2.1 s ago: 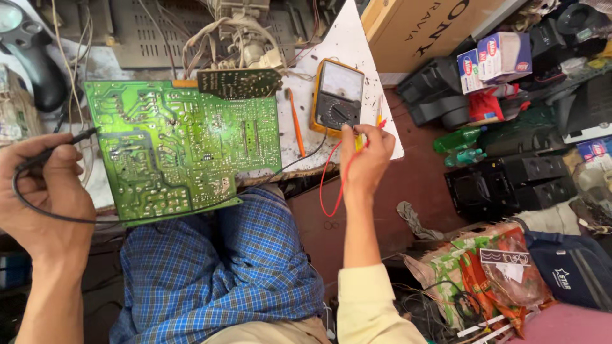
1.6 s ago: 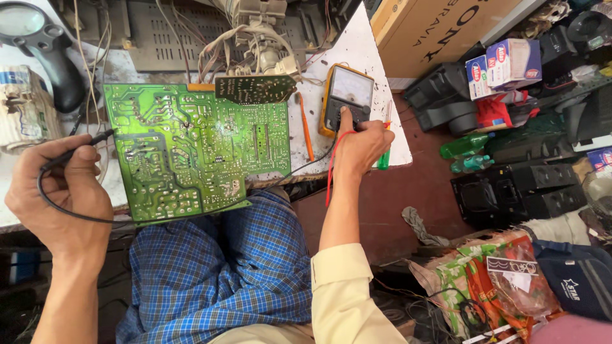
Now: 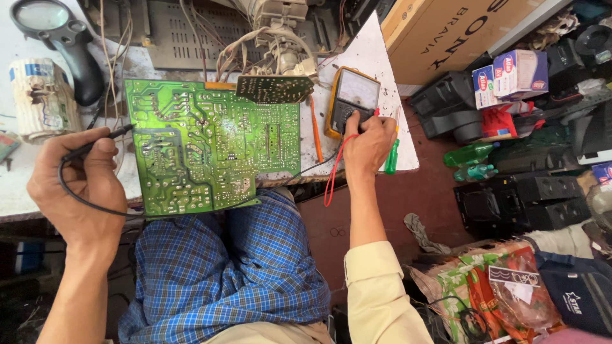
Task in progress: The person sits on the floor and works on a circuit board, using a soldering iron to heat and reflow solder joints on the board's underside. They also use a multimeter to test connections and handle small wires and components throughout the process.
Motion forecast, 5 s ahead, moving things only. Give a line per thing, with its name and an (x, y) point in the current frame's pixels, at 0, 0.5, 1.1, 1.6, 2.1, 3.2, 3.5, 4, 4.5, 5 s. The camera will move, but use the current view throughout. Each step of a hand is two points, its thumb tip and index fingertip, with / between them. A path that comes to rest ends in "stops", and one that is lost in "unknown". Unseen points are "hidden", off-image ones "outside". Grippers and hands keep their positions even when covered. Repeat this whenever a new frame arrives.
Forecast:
black multimeter probe: (100, 141) (100, 139) (103, 138) (102, 142) (105, 138) (101, 145) (104, 140) (116, 212) (123, 222) (131, 215)
red multimeter probe: (375, 116) (368, 106) (239, 175) (231, 170) (229, 167) (229, 170) (231, 171) (207, 200) (186, 199) (185, 200)
left hand: (102, 139)/(100, 135) (104, 138)/(103, 131) (107, 137)/(107, 131) (105, 142)/(107, 136) (109, 144)/(112, 133) (105, 143)/(110, 138) (106, 141)/(108, 135) (121, 205)/(117, 196) (130, 218)/(127, 208) (132, 218)/(132, 213)
right hand: (353, 112)/(361, 128) (355, 118)/(357, 111) (243, 181)/(251, 179) (232, 175)/(237, 177) (232, 175)/(237, 175) (232, 180)/(241, 179) (231, 179)/(237, 177) (217, 204)/(218, 199) (197, 213)/(199, 209) (196, 219)/(198, 211)

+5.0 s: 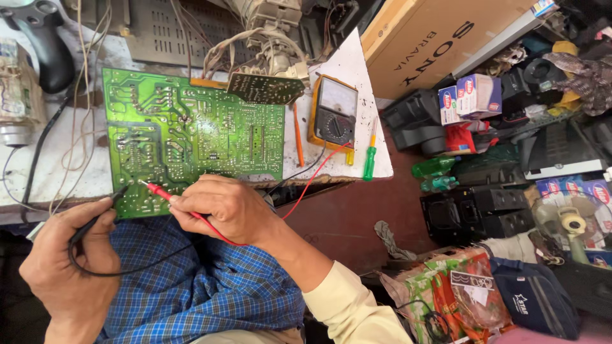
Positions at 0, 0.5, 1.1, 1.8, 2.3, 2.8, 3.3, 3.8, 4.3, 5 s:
black multimeter probe: (101, 209) (96, 214) (100, 207) (131, 241) (166, 245) (218, 239) hidden hidden hidden hidden
red multimeter probe: (164, 195) (166, 194) (166, 194) (228, 215) (219, 221) (228, 234) hidden hidden hidden hidden
black power plug with cord: outside outside outside outside outside outside outside outside (270, 296) (282, 279)
left hand: (103, 213)/(102, 207) (104, 209)/(103, 198) (104, 208)/(102, 197) (132, 240)/(125, 230) (172, 247)/(167, 234) (232, 264)/(223, 261) outside outside (236, 337)/(239, 318) outside
right hand: (175, 215)/(177, 207) (175, 211)/(181, 209) (177, 207)/(176, 200) (232, 223)/(238, 219) (221, 227)/(227, 225) (235, 263)/(230, 243) (237, 241)/(230, 225) (237, 257)/(226, 230) (215, 316)/(213, 283) (299, 252)/(304, 256)

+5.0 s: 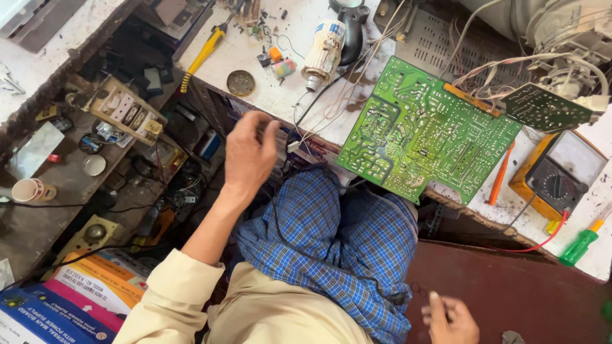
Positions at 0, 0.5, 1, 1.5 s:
left hand: (275, 123)/(270, 122) (303, 150)/(306, 148) (316, 163)/(325, 148) (268, 172)/(287, 157)
right hand: (430, 287)/(430, 294) (337, 246)/(339, 245) (349, 236)/(350, 234) (357, 235)/(359, 234)

